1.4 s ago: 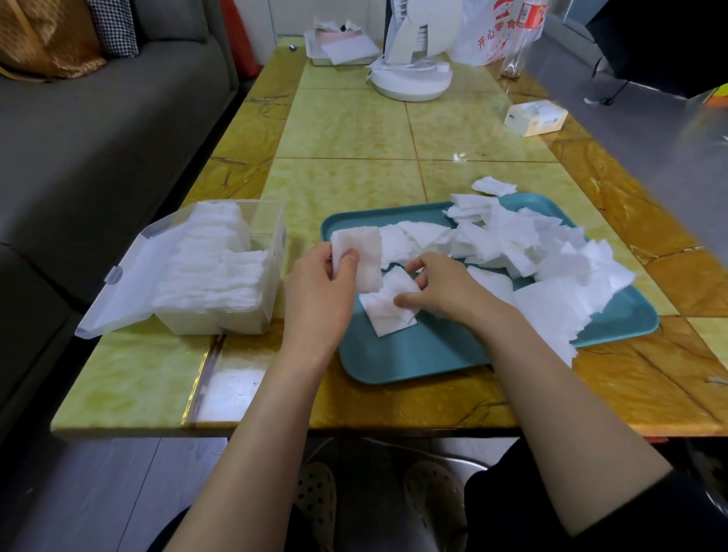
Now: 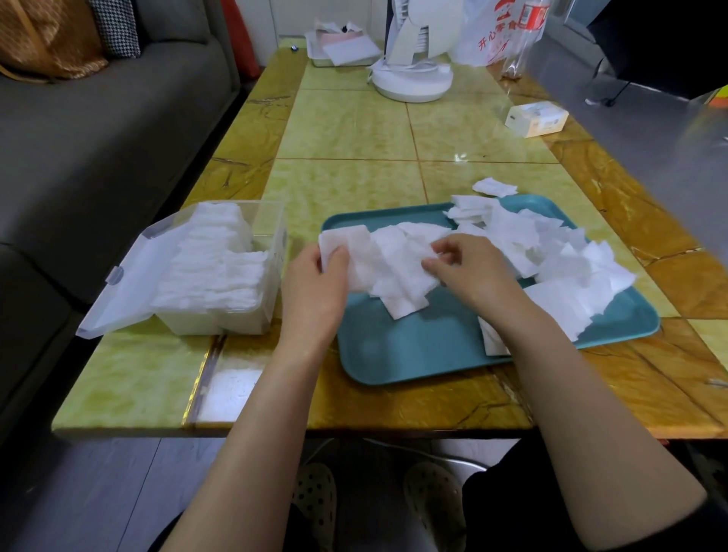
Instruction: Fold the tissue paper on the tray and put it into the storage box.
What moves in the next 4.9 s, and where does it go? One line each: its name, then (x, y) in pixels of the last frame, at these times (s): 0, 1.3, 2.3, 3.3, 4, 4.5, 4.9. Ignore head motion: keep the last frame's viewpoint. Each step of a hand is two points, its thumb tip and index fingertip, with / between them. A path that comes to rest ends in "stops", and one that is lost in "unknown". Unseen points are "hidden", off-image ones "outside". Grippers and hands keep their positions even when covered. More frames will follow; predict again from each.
white tissue stack: (347, 253) (347, 250) (369, 256) (381, 257) (364, 257) (325, 255) (239, 211)
left hand: (338, 246)/(349, 255) (338, 244)/(346, 257) (361, 252)/(363, 263) (370, 252)/(378, 264) (341, 261)/(340, 252) (265, 285)/(260, 258) (253, 286)/(251, 261)
right hand: (423, 255)/(426, 247) (382, 285)/(384, 259) (373, 251)/(376, 249) (387, 252)/(395, 229) (366, 263)/(375, 257) (330, 263)/(336, 250) (252, 204)/(246, 194)

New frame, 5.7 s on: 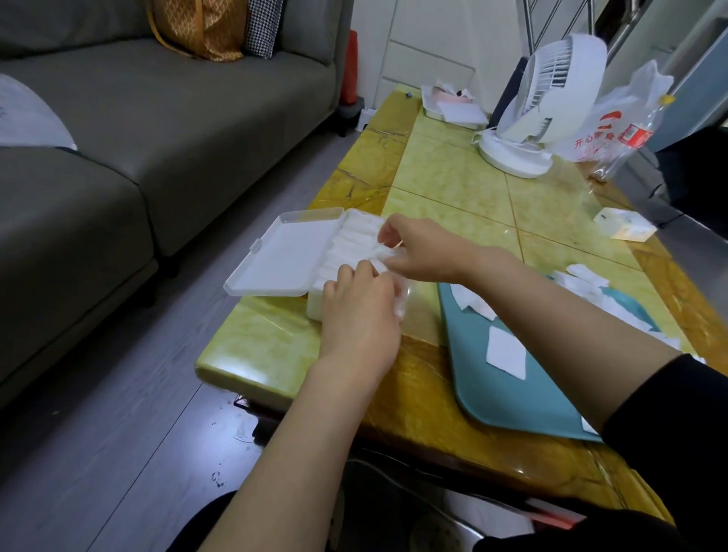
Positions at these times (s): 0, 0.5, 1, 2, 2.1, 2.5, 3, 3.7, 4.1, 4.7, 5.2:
white tissue stack: (506, 353) (506, 353) (506, 353) (531, 303) (529, 300) (512, 297) (478, 276) (477, 279) (508, 290) (515, 299) (504, 288)
left hand: (395, 291)/(398, 273) (394, 298)/(398, 275) (428, 284)/(429, 266) (518, 307)/(519, 311) (524, 310)/(518, 313) (499, 293)/(504, 299) (459, 267)/(457, 278) (460, 273)/(459, 280) (498, 289)/(498, 287) (506, 282)/(503, 305) (490, 276)/(489, 296)
right hand: (382, 254)/(379, 237) (387, 256)/(381, 256) (475, 292)/(466, 274) (528, 307)/(544, 282) (531, 302)/(547, 279) (517, 307)/(524, 277) (461, 329)/(474, 311) (501, 315)/(513, 323) (515, 296)/(507, 298) (512, 301)/(506, 295) (499, 325)/(500, 303)

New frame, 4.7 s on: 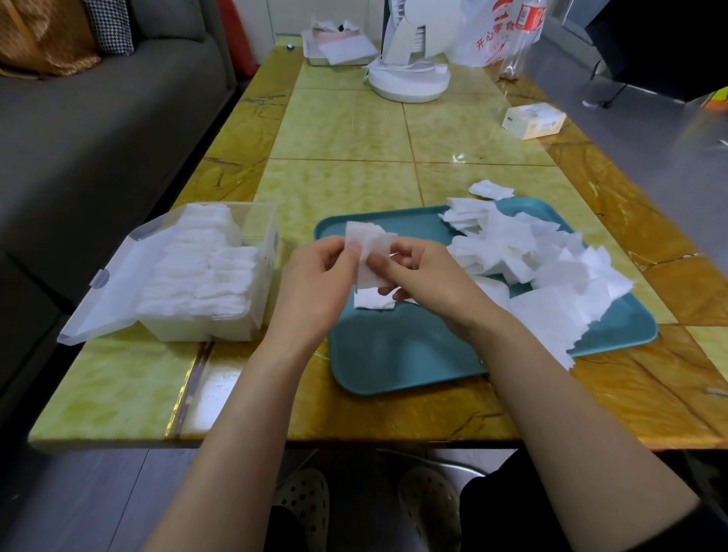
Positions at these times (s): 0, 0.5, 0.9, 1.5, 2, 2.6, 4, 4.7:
white tissue stack: (367, 253) (344, 246) (340, 248) (345, 250) (346, 251) (363, 253) (328, 246) (367, 255)
left hand: (350, 238)/(362, 263) (332, 236)/(331, 260) (328, 237)/(331, 257) (332, 239)/(330, 267) (334, 242)/(331, 266) (349, 242)/(355, 254) (315, 239)/(311, 266) (359, 236)/(358, 267)
right hand: (366, 256)/(365, 250) (375, 282)/(379, 257) (360, 284)/(376, 267) (368, 304)/(383, 272) (393, 260)/(402, 257) (373, 247)/(379, 239) (371, 262)/(370, 258) (370, 253)/(380, 246)

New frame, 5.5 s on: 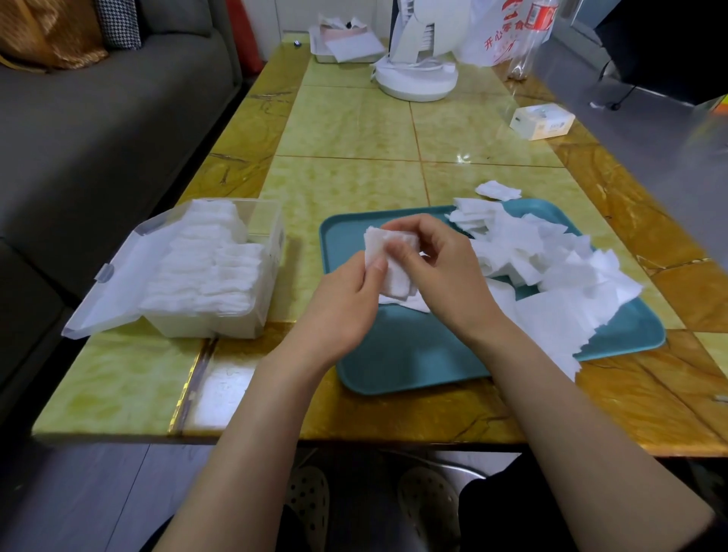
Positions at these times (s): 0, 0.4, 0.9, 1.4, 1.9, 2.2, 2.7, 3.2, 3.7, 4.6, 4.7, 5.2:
white tissue stack: (390, 259) (350, 244) (340, 245) (343, 248) (342, 248) (340, 249) (377, 263) (372, 269) (379, 255) (389, 257) (389, 256) (378, 255)
left hand: (380, 248)/(393, 254) (341, 242)/(339, 252) (332, 245)/(327, 251) (335, 248)/(331, 252) (337, 246)/(334, 253) (333, 247)/(331, 254) (363, 255)/(380, 268) (369, 261)/(364, 268) (370, 245)/(379, 246) (384, 236)/(386, 259) (378, 238)/(381, 262) (366, 263)/(368, 274)
right hand: (386, 236)/(382, 231) (410, 249)/(398, 227) (377, 304)/(388, 266) (420, 259)/(426, 264) (422, 229)/(408, 227) (411, 235)/(402, 237) (407, 237)/(399, 237) (448, 212)/(444, 223) (397, 238)/(398, 241) (392, 238)/(405, 216) (394, 239)/(409, 218) (382, 255)/(376, 223)

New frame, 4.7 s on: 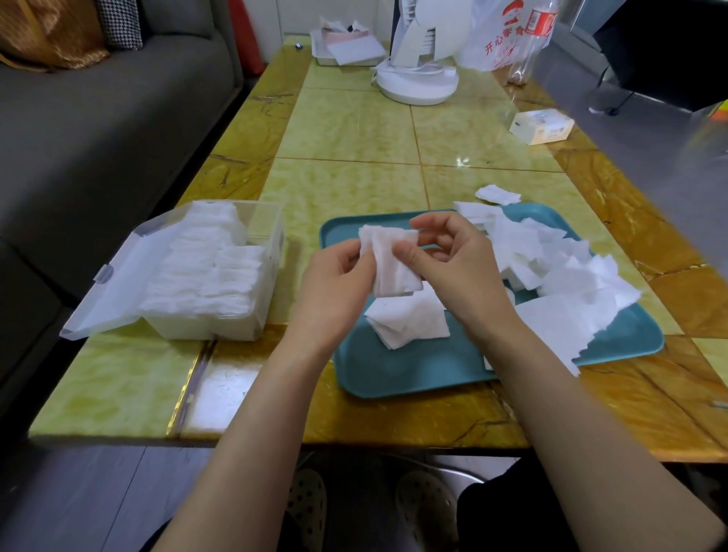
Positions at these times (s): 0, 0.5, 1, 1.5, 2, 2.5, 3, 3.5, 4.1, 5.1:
white tissue stack: (389, 259) (378, 259) (347, 282) (240, 204) (240, 232) (241, 244) hidden hidden hidden hidden
white tissue stack: (407, 319) (407, 319) (407, 319) (407, 319) (407, 319) (407, 319) (407, 319) (410, 328) (391, 302) (381, 279)
left hand: (379, 241)/(382, 266) (366, 266)/(368, 277) (263, 261)/(278, 241) (204, 295)/(199, 272) (200, 294)/(192, 271) (200, 291)/(193, 269) (240, 272)/(249, 249) (387, 319)/(363, 297) (363, 289)/(362, 282) (353, 254)/(362, 259)
right hand: (394, 242)/(409, 222) (382, 259)/(377, 227) (346, 290)/(362, 283) (250, 214)/(249, 198) (239, 232)/(243, 219) (255, 242)/(256, 258) (316, 228)/(309, 222) (390, 308)/(395, 296) (404, 289)/(406, 270) (389, 267)/(384, 242)

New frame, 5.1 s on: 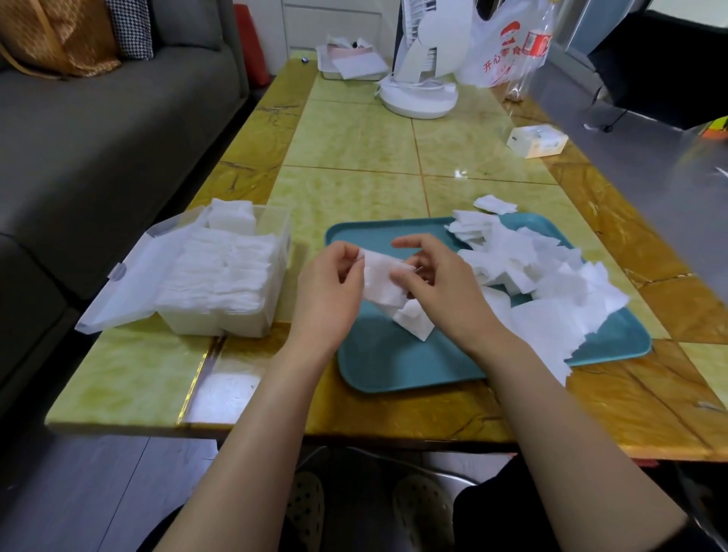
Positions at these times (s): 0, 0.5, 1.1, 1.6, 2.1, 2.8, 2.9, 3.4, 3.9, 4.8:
white tissue stack: (384, 279) (389, 280) (363, 266) (379, 264) (379, 262) (393, 277) (394, 279) (399, 274) (402, 279) (367, 252)
left hand: (358, 256)/(367, 260) (383, 262)/(378, 276) (342, 248)/(345, 256) (359, 247)/(368, 263) (369, 256)/(370, 262) (378, 269)/(381, 274) (379, 270)/(382, 275) (370, 259)/(390, 271) (392, 262)/(393, 279) (357, 248)/(350, 259)
right hand: (392, 268)/(388, 245) (397, 265)/(393, 258) (406, 272)/(401, 282) (389, 270)/(394, 260) (390, 250)/(404, 238) (402, 256)/(400, 265) (403, 264)/(407, 255) (401, 250)/(408, 235) (404, 254)/(414, 238) (374, 313)/(376, 294)

